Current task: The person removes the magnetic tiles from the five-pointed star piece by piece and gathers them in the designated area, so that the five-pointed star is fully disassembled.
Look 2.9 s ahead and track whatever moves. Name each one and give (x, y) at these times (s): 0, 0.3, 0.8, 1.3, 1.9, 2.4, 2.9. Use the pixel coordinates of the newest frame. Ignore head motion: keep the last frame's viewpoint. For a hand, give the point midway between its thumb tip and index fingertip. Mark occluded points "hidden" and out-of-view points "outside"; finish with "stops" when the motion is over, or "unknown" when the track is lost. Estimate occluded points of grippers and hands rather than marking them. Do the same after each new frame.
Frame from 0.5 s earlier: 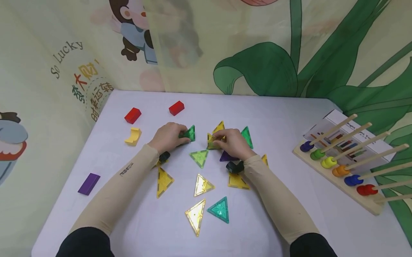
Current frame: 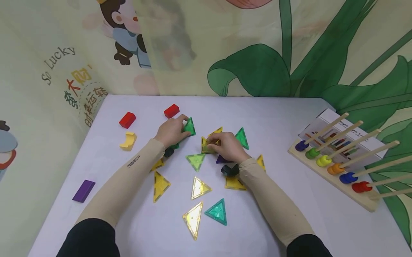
yellow triangular magnetic tile: (207, 145) (206, 144) (209, 135) (220, 127) (217, 123) stops
teal triangular magnetic tile: hidden hidden (203, 140) (200, 138) (197, 133) (197, 131) (176, 153)
yellow triangular magnetic tile: (218, 132) (218, 132) (218, 132) (218, 132) (218, 132) (205, 142) (208, 138)
left hand: (188, 128) (193, 129) (203, 143) (199, 139) (194, 133) (193, 131) (173, 150)
right hand: (206, 145) (205, 144) (210, 135) (221, 126) (217, 122) (205, 141) (209, 135)

